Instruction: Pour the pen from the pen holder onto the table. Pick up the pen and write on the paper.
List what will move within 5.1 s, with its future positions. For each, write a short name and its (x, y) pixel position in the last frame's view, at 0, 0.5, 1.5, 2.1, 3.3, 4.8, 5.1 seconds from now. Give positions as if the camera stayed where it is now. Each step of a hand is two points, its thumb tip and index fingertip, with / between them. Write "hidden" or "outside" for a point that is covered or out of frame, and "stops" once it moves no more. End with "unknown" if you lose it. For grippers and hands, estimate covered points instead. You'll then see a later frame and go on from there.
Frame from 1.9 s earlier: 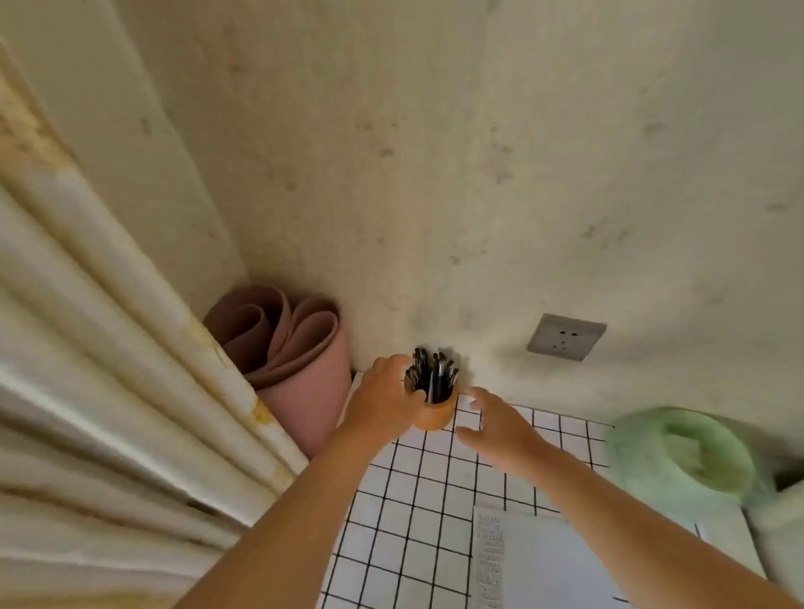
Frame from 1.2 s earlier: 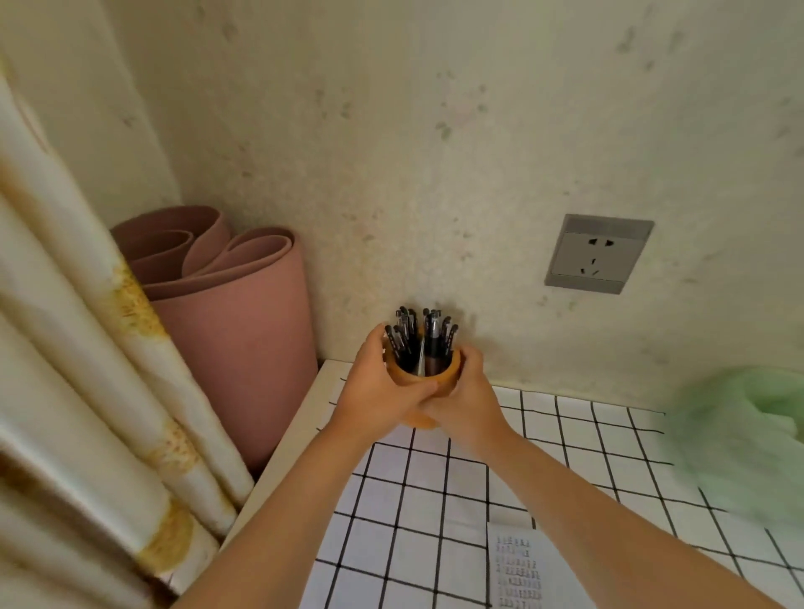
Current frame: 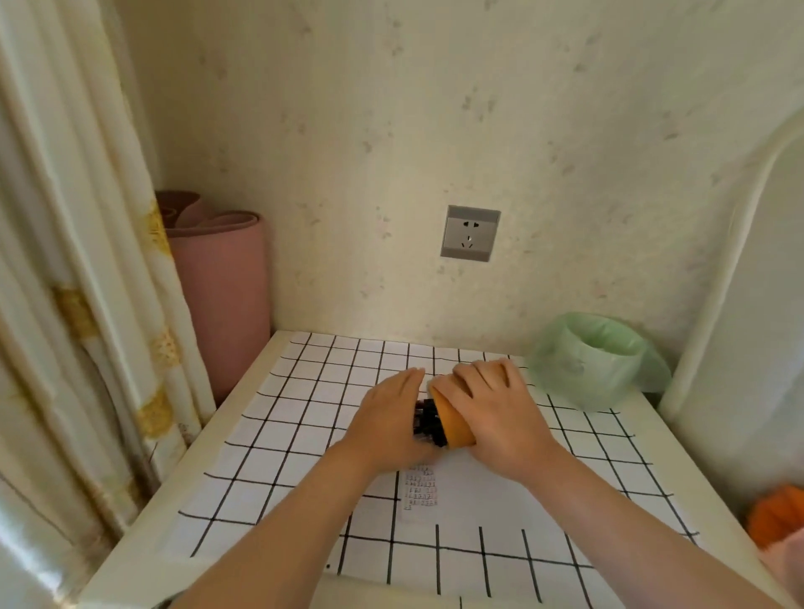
orange pen holder: (457, 414) (521, 396) (571, 403) (555, 403) (376, 338) (361, 326) (363, 331)
bunch of pens: (427, 422) (458, 423) (429, 425) (442, 432) (426, 439) stops
left hand: (445, 447)/(423, 364) (442, 440)/(441, 411) (527, 438)/(524, 419) (450, 408)/(457, 395) (363, 335)/(352, 310) (358, 327)/(338, 300) (364, 337)/(355, 312)
right hand: (475, 439)/(439, 388) (539, 434)/(496, 381) (600, 442)/(551, 382) (546, 442)/(547, 371) (359, 359)/(384, 310) (355, 347)/(376, 303) (419, 355)/(414, 331)

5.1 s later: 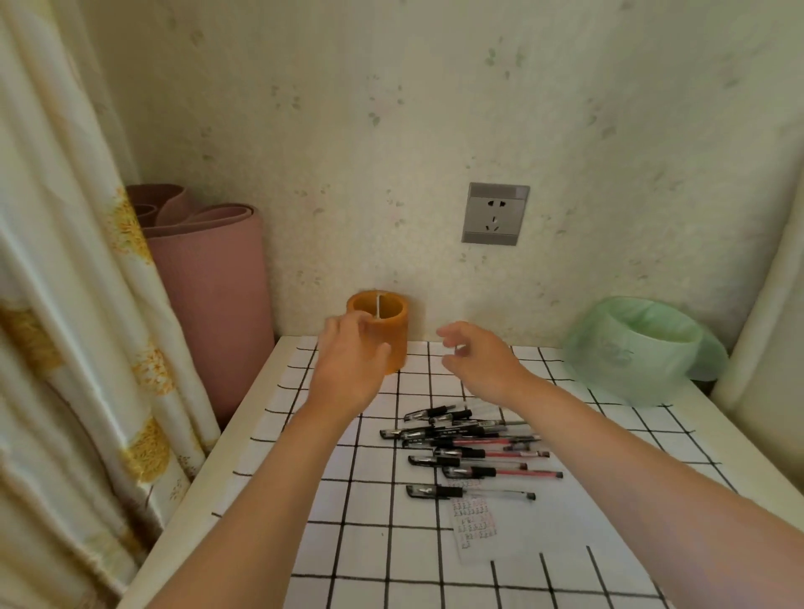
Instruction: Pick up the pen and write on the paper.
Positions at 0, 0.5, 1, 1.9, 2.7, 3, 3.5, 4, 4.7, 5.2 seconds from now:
bunch of pens: (465, 448) (479, 440) (479, 443) (433, 439) (400, 442) (384, 433) (363, 432) (332, 465) (338, 477) (340, 479)
left hand: (384, 341)/(371, 312) (502, 490)/(467, 392) (504, 484)/(474, 402) (414, 457)/(410, 416) (366, 464)/(360, 426) (362, 456)/(355, 422) (364, 438)/(345, 412) (318, 438)/(324, 413) (352, 532)/(344, 430) (366, 515)/(337, 419)
right hand: (446, 357)/(438, 330) (584, 432)/(541, 411) (561, 441)/(525, 432) (506, 467)/(483, 434) (488, 443)/(469, 423) (502, 408)/(496, 406) (494, 416)/(485, 407) (460, 414)/(441, 400) (389, 484)/(370, 444) (419, 421)/(415, 412)

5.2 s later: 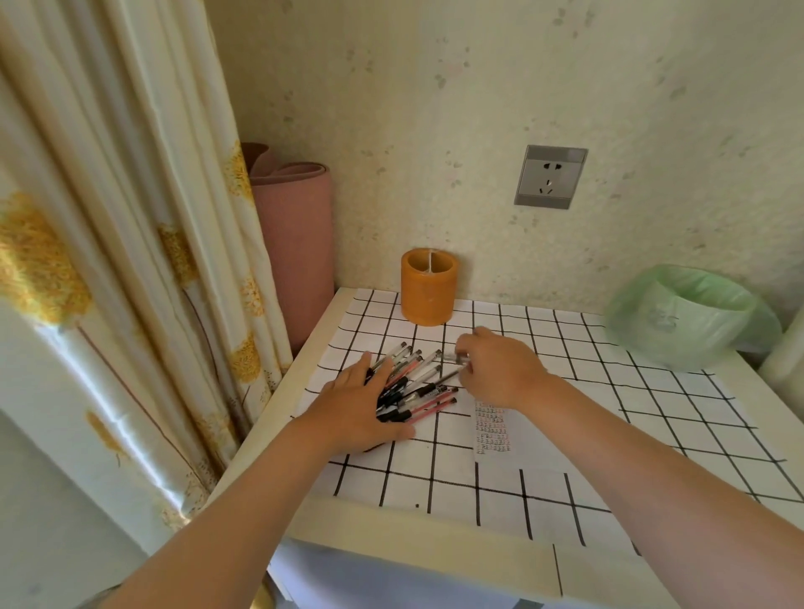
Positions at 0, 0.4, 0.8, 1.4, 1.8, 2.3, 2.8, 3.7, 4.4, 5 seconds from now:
bunch of pens: (400, 392) (397, 394) (378, 395) stops
gray click pen: (440, 374) (431, 364) (424, 373) (531, 405) (555, 393) (592, 376) (543, 391) (541, 421) (541, 431) (544, 428)
left hand: (415, 431)/(391, 354) (415, 440)/(389, 359) (419, 423)/(393, 358) (492, 405)/(491, 364) (496, 442)/(506, 399) (491, 422)/(505, 390) (489, 423)/(495, 384) (486, 432)/(495, 386) stops
right hand: (464, 362)/(461, 355) (438, 375)/(433, 368) (434, 374)/(423, 365) (536, 415)/(527, 421) (534, 352)/(582, 386) (570, 335)/(565, 334) (545, 352)/(506, 397) (494, 437)/(497, 437) (490, 441)/(499, 441) (493, 443)/(504, 445)

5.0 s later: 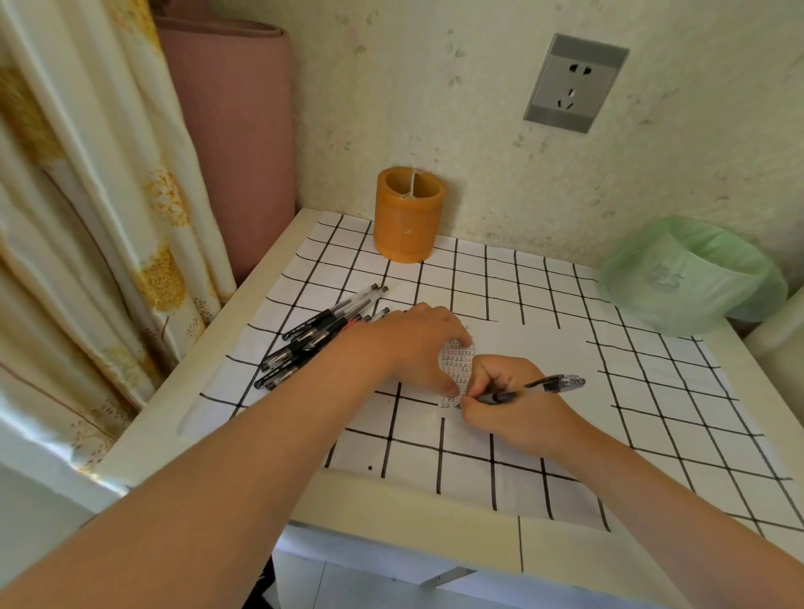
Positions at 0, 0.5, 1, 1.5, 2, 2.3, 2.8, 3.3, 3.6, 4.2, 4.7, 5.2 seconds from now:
gray click pen: (524, 389) (523, 394) (522, 392) (541, 365) (560, 352) (563, 357) (526, 264) (471, 278) (459, 287) (442, 276) stops
red gel pen: hidden hidden hidden hidden hidden hidden hidden (365, 380) (365, 380) (365, 380) (386, 373) (442, 336)
left hand: (458, 389)/(472, 336) (459, 389)/(473, 336) (459, 389)/(473, 336) (460, 387)/(471, 329) (466, 380)/(479, 337) (464, 385)/(479, 341) (452, 346)/(460, 311) (393, 327)/(398, 294) (387, 323)/(395, 292) (370, 344)/(374, 324) (377, 397)/(367, 367) (408, 339)/(405, 350)
right hand: (464, 402)/(476, 404) (463, 401)/(474, 403) (462, 404)/(475, 406) (478, 369)/(484, 371) (569, 285)/(546, 326) (581, 293)/(575, 343) (518, 238)/(515, 243) (483, 296)/(462, 283) (480, 291)/(457, 283) (408, 330)/(394, 327) (400, 374)/(390, 367) (476, 341)/(464, 335)

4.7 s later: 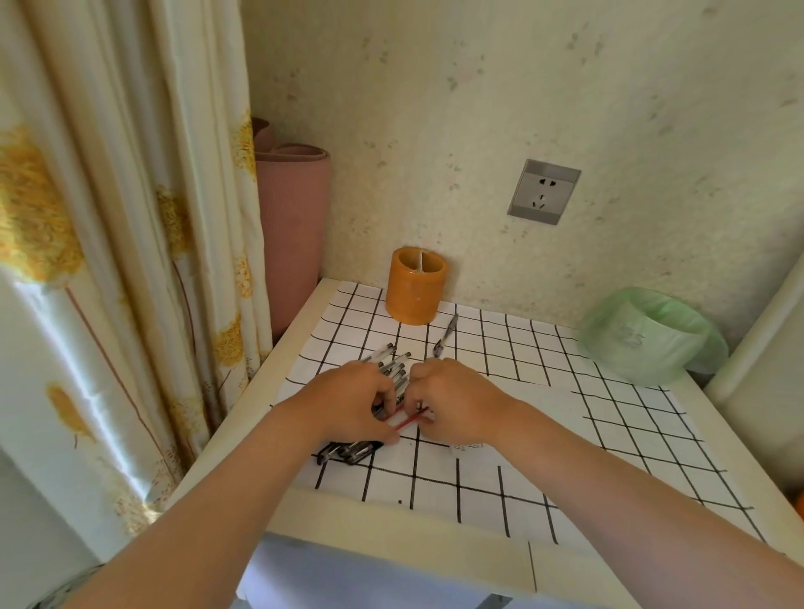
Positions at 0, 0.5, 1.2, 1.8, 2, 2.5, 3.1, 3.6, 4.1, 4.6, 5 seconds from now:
red gel pen: (404, 421) (452, 386) (483, 395) (509, 408) (499, 400) (512, 400) (522, 434) (520, 440) stops
clear pen cap with black clip: hidden (417, 384) (441, 389) (463, 394) (457, 396) (451, 399) hidden hidden hidden hidden hidden
left hand: (402, 439)/(392, 413) (427, 388)/(424, 398) (479, 398)/(483, 393) (472, 402)/(475, 401) (450, 394)/(451, 389) (451, 404)/(456, 378) (466, 432)/(471, 390) stops
right hand: (419, 419)/(410, 414) (481, 390)/(471, 385) (485, 394)/(484, 401) (477, 400)/(472, 392) (502, 397)/(494, 375) (489, 402)/(480, 388) (479, 443)/(486, 441) (477, 444)/(485, 444) stops

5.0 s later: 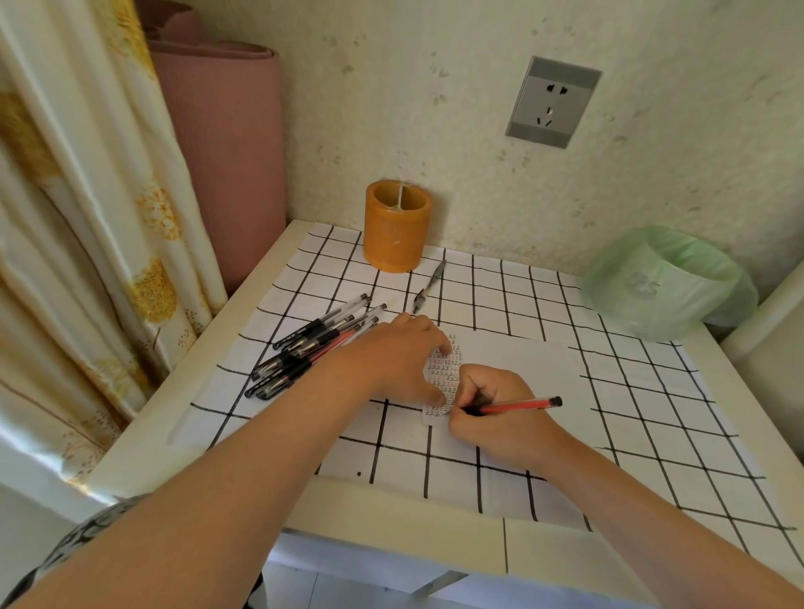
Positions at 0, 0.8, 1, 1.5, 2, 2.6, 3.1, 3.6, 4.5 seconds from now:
red gel pen: (506, 407) (516, 396) (518, 376) (506, 372) (494, 346) (489, 356) (486, 393) (499, 386) (508, 323)
clear pen cap with black clip: hidden hidden (422, 354) (423, 358) (444, 338) (445, 349) hidden hidden (473, 293)
left hand: (447, 397)/(454, 344) (447, 396)/(453, 344) (442, 371)/(450, 338) (419, 348)/(420, 339) (434, 332)/(437, 346) (443, 346)/(448, 361) (473, 401)/(464, 411) (490, 384)/(478, 394) (478, 297)/(469, 279)
right hand: (456, 415)/(466, 412) (458, 408)/(468, 407) (466, 375)/(463, 371) (491, 342)/(481, 309) (486, 347)/(467, 336) (476, 357)/(459, 337) (440, 408)/(502, 408) (460, 392)/(507, 402) (537, 344)/(526, 349)

